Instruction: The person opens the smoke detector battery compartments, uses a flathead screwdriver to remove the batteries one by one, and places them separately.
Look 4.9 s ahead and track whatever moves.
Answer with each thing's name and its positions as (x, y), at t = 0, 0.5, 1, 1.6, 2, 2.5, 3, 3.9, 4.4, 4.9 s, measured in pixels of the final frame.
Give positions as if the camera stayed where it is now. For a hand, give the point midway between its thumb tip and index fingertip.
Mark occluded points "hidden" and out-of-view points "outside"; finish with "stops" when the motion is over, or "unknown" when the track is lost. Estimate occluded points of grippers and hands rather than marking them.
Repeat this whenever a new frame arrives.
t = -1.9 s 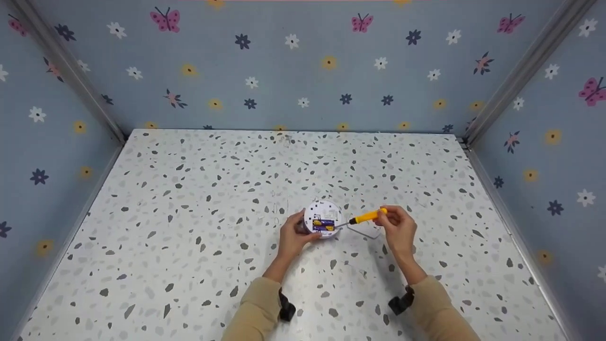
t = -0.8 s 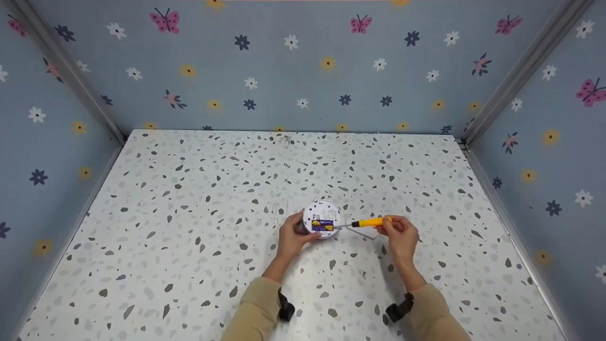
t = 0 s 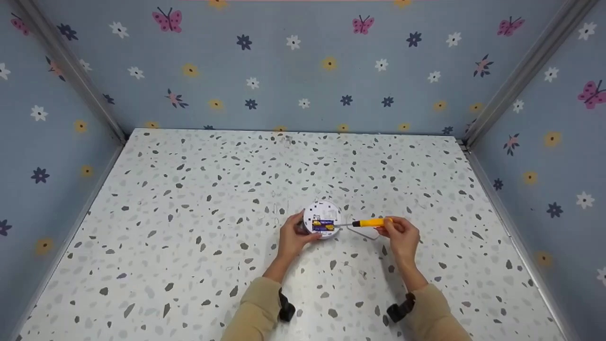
purple and yellow battery: (324, 228) (324, 228) (324, 226) (326, 226) (327, 227) (326, 226) (326, 226) (330, 222) (330, 218) (328, 215)
left hand: (306, 217) (306, 217) (305, 218) (302, 216) (299, 208) (305, 199) (307, 197) (300, 210) (300, 218) (301, 221)

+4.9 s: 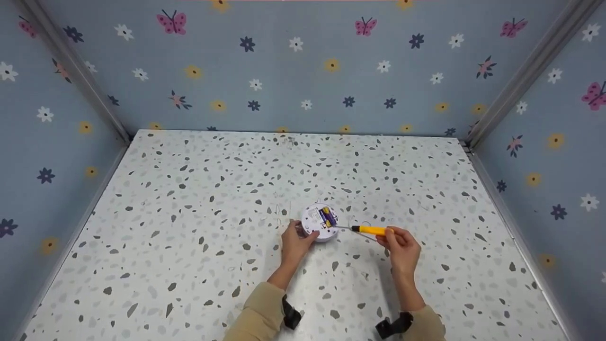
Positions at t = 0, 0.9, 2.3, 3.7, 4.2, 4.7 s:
yellow-handled flathead screwdriver: (365, 229) (362, 229) (364, 225) (359, 213) (352, 208) (348, 206)
left hand: (303, 222) (301, 201) (302, 209) (304, 219) stops
right hand: (381, 222) (379, 222) (381, 218) (369, 202) (356, 195) (351, 193)

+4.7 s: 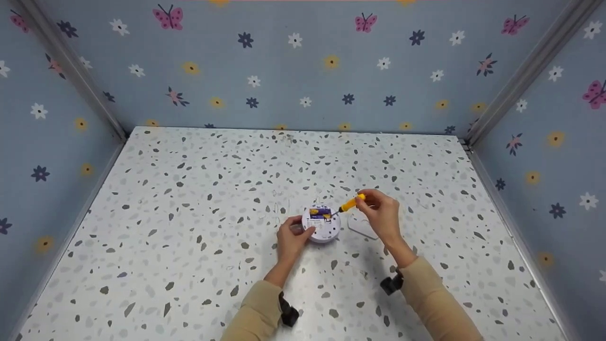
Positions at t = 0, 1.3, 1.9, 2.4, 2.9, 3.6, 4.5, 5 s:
yellow-handled flathead screwdriver: (347, 205) (355, 207) (360, 210) (361, 211) (356, 206) (360, 207) (362, 211) (375, 209)
right hand: (350, 192) (365, 194) (372, 198) (374, 199) (366, 193) (372, 193) (376, 200) (389, 201)

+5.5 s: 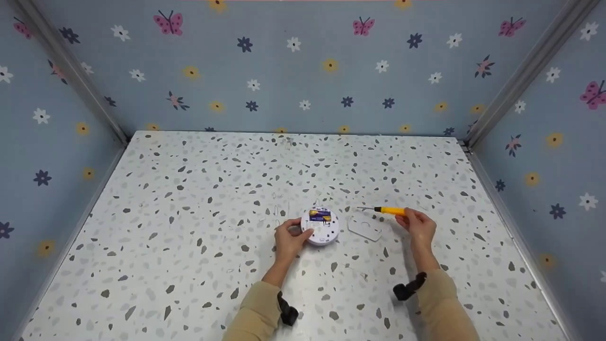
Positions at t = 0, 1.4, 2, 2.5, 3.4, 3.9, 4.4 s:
right hand: (399, 204) (403, 215) (403, 214) (390, 211) (350, 208) (332, 207) (319, 204)

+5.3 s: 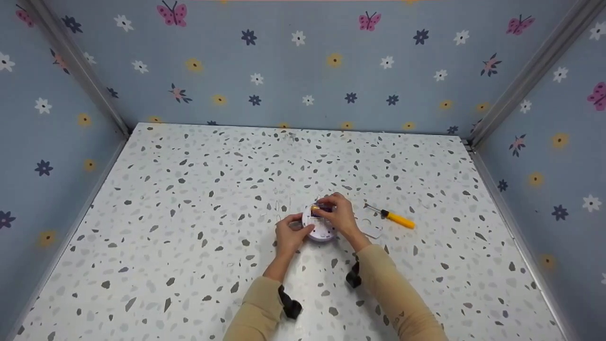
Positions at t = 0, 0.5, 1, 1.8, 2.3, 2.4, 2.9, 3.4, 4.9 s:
purple and yellow battery: (320, 208) (320, 208) (320, 209) (320, 207) (322, 203) (324, 202) (334, 209) (347, 222) (358, 234)
right hand: (309, 202) (307, 203) (307, 202) (307, 201) (310, 196) (311, 197) (321, 202) (333, 216) (345, 227)

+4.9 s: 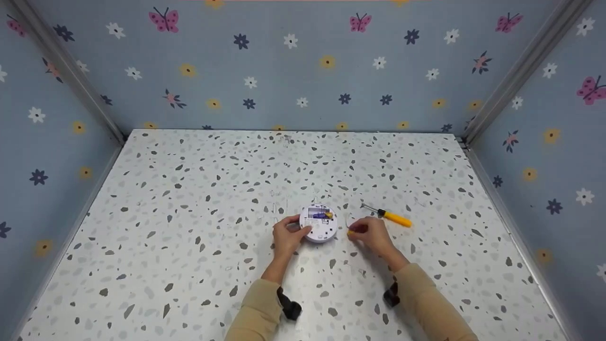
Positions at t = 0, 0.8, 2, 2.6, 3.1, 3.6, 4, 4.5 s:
purple and yellow battery: (323, 216) (323, 216) (323, 216) (328, 215) (338, 222) (351, 234) (357, 240) (361, 243)
right hand: (342, 227) (334, 217) (321, 210) (325, 211) (337, 217) (349, 230) (356, 235) (359, 239)

